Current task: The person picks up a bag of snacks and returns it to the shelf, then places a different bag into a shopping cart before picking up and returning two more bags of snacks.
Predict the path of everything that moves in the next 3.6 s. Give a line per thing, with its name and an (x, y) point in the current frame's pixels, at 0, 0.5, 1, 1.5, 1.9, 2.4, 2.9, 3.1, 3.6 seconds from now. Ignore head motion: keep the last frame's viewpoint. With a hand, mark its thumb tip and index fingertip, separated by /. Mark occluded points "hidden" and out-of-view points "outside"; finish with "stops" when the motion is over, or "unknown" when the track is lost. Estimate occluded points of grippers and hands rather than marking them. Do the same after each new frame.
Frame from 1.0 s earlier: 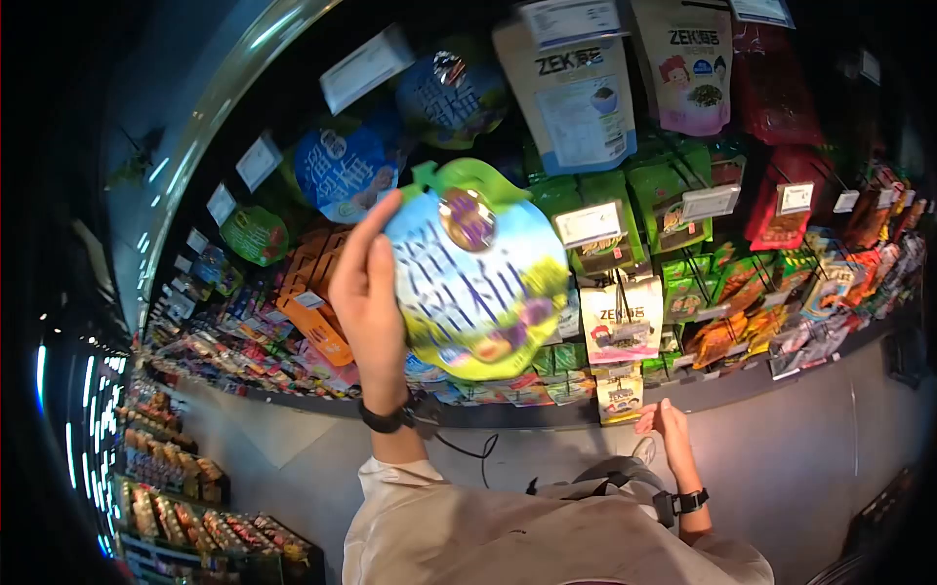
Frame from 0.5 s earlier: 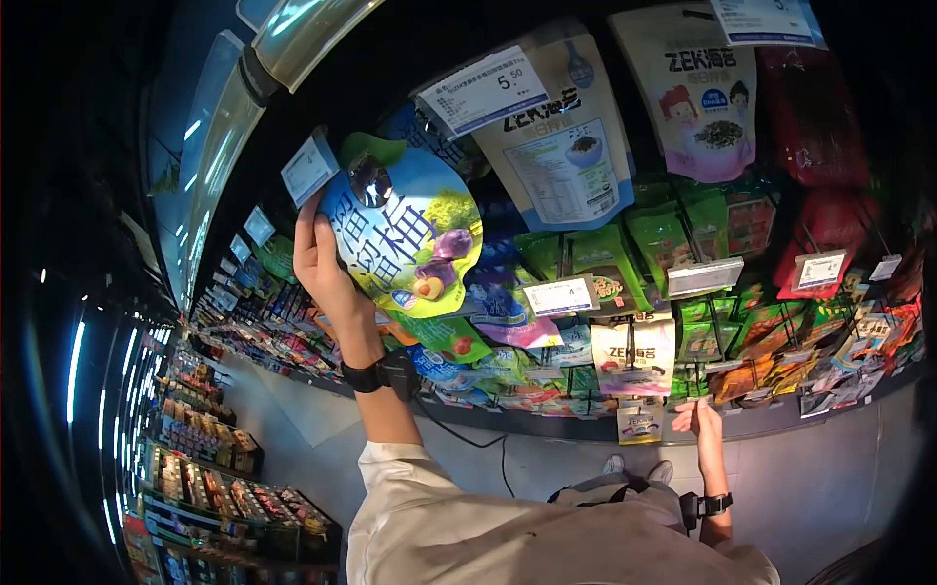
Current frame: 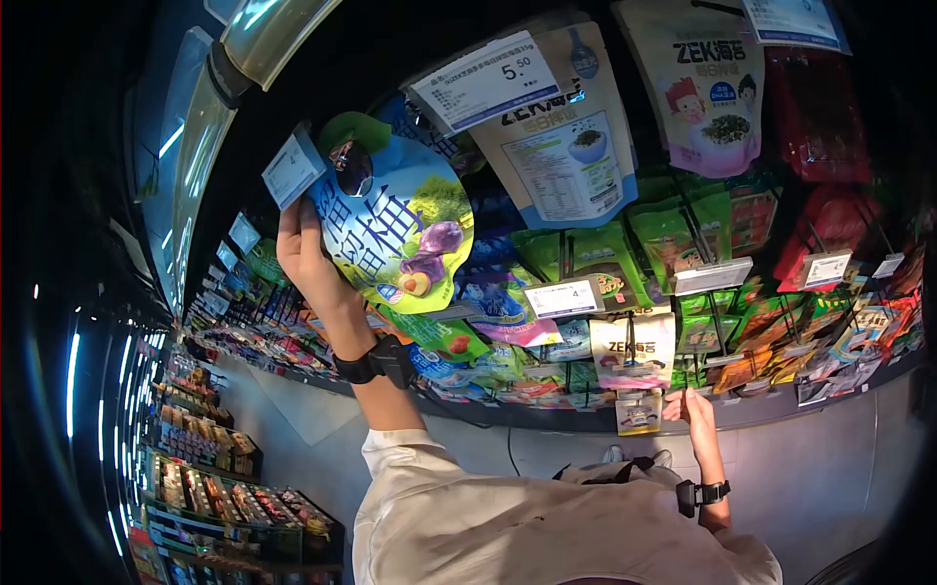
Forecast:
blue and green plum snack bag: (389, 216) (375, 238) (383, 221) (393, 217) (414, 165) (407, 169) (407, 169) hidden hidden
left hand: (308, 204)/(305, 180) (293, 220)/(293, 191) (294, 203)/(299, 180) (312, 200)/(313, 167) (387, 172)/(356, 137) (447, 228)/(422, 185) (468, 211)/(433, 175) (489, 273)/(477, 242) (876, 477)/(878, 472)
right hand: (693, 388)/(669, 399) (678, 389)/(657, 402) (679, 390)/(657, 404) (684, 392)/(663, 405) (687, 391)/(664, 404) (685, 412)/(664, 420) (712, 463)/(688, 463) (748, 484)/(725, 481) (825, 574)/(817, 566)

